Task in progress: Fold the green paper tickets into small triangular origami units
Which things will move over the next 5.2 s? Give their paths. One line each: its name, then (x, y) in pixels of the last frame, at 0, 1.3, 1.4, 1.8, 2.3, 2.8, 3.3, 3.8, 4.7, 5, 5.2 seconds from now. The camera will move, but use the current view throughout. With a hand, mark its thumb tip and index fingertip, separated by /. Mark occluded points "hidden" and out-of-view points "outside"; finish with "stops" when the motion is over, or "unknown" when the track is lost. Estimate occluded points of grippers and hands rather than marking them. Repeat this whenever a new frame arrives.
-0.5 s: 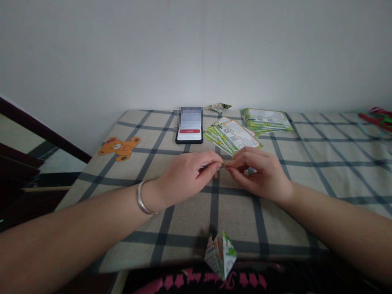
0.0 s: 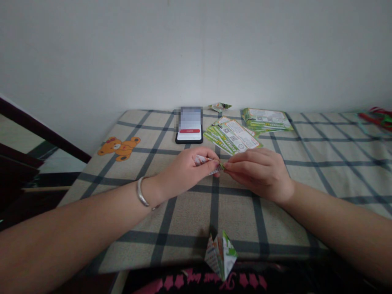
green and white paper ticket being folded: (216, 164) (218, 166) (218, 167) (214, 168) (211, 166) (212, 162) (219, 155) (217, 159) (221, 161) stops
left hand: (219, 164)/(219, 168) (222, 167)/(220, 169) (223, 168)/(219, 170) (220, 168)/(218, 172) (218, 166)/(219, 169) (218, 163)/(218, 165) (215, 151)/(217, 149) (215, 151)/(212, 145) (225, 173)/(223, 153) (224, 171)/(223, 152) (223, 169)/(222, 152)
right hand: (230, 174)/(226, 171) (226, 172)/(229, 171) (226, 173)/(229, 172) (227, 174)/(227, 174) (230, 172)/(225, 169) (228, 168)/(228, 168) (235, 157)/(240, 157) (229, 162)/(232, 154) (227, 157)/(230, 149) (223, 165)/(225, 151) (224, 164)/(224, 150)

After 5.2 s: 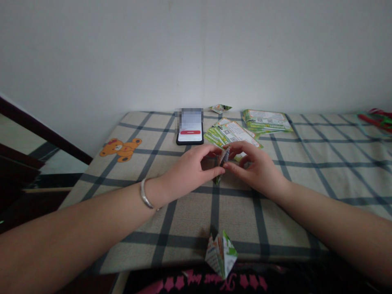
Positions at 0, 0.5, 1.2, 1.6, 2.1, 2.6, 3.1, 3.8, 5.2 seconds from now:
green and white paper ticket being folded: (223, 161) (220, 166) (216, 173) (216, 175) (217, 177) (223, 170) (221, 164) (225, 163) (218, 167)
left hand: (223, 170)/(223, 153) (216, 168)/(220, 156) (211, 177)/(218, 164) (210, 177)/(219, 168) (211, 177)/(217, 170) (216, 177)/(221, 159) (216, 168)/(220, 156) (215, 163)/(220, 155) (210, 165)/(211, 165)
right hand: (225, 166)/(224, 152) (227, 167)/(221, 157) (227, 173)/(217, 167) (227, 175)/(216, 171) (229, 177)/(216, 175) (232, 163)/(227, 163) (229, 162)/(229, 157) (235, 157)/(231, 156) (229, 171)/(226, 174)

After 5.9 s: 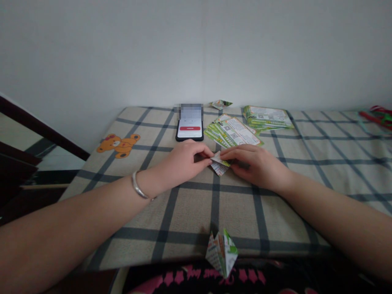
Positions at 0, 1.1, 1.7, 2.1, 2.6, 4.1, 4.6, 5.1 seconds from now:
left hand: (211, 160)/(214, 159) (212, 164)/(213, 166) (213, 159)/(210, 157) (209, 160)/(210, 159) (211, 161)/(210, 164) (206, 169)/(211, 167) (209, 171)/(212, 161) (212, 167)/(210, 162)
right hand: (234, 166)/(220, 161) (234, 172)/(221, 172) (234, 163)/(220, 156) (232, 167)/(218, 164) (232, 171)/(217, 171) (237, 170)/(229, 171) (231, 170)/(221, 158) (231, 169)/(226, 166)

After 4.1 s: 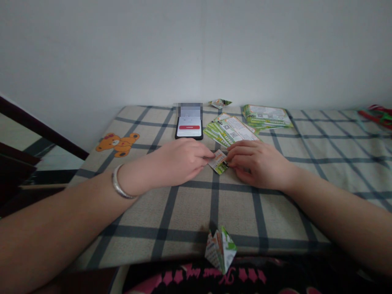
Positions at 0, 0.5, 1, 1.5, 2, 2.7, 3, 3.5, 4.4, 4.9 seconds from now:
left hand: (204, 167)/(210, 165) (208, 169)/(211, 160) (211, 165)/(209, 160) (211, 161)/(205, 161) (210, 163)/(203, 167) (211, 159)/(203, 164) (210, 160)/(208, 156) (212, 159)/(216, 152) (213, 164)/(216, 160) (207, 165)/(214, 161)
right hand: (236, 168)/(228, 169) (230, 168)/(220, 156) (229, 167)/(225, 163) (230, 161)/(229, 163) (231, 166)/(229, 166) (227, 160)/(225, 160) (227, 164)/(222, 162) (225, 164)/(220, 161) (226, 163)/(222, 163) (230, 163)/(225, 163)

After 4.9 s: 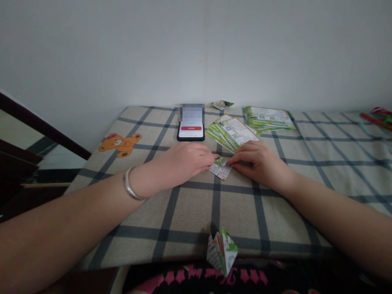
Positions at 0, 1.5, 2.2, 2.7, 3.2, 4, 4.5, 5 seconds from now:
left hand: (210, 167)/(217, 162) (199, 168)/(212, 170) (193, 164)/(209, 172) (213, 165)/(220, 154) (213, 163)/(214, 158) (214, 166)/(213, 170) (219, 182)/(216, 176) (213, 166)/(212, 169)
right hand: (232, 165)/(227, 164) (240, 166)/(228, 169) (242, 166)/(230, 168) (238, 168)/(227, 170) (230, 168)/(229, 163) (231, 179)/(223, 177) (228, 181)/(224, 169) (232, 171)/(229, 168)

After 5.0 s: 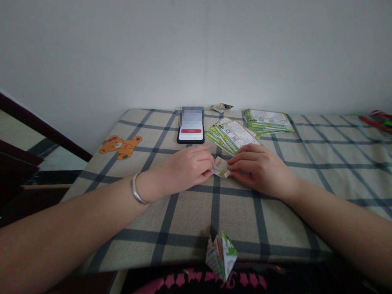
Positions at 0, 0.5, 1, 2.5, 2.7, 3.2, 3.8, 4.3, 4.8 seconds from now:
left hand: (213, 170)/(211, 172) (210, 167)/(205, 169) (211, 164)/(205, 168) (214, 164)/(203, 169) (214, 162)/(205, 168) (213, 163)/(204, 167) (216, 165)/(220, 158) (215, 165)/(218, 157) (216, 167)/(219, 162)
right hand: (232, 174)/(228, 172) (233, 167)/(232, 168) (230, 164)/(227, 162) (231, 167)/(233, 166) (230, 167)/(229, 167) (229, 167)/(227, 167) (230, 167)/(226, 167) (230, 170)/(222, 170) (231, 170)/(222, 170)

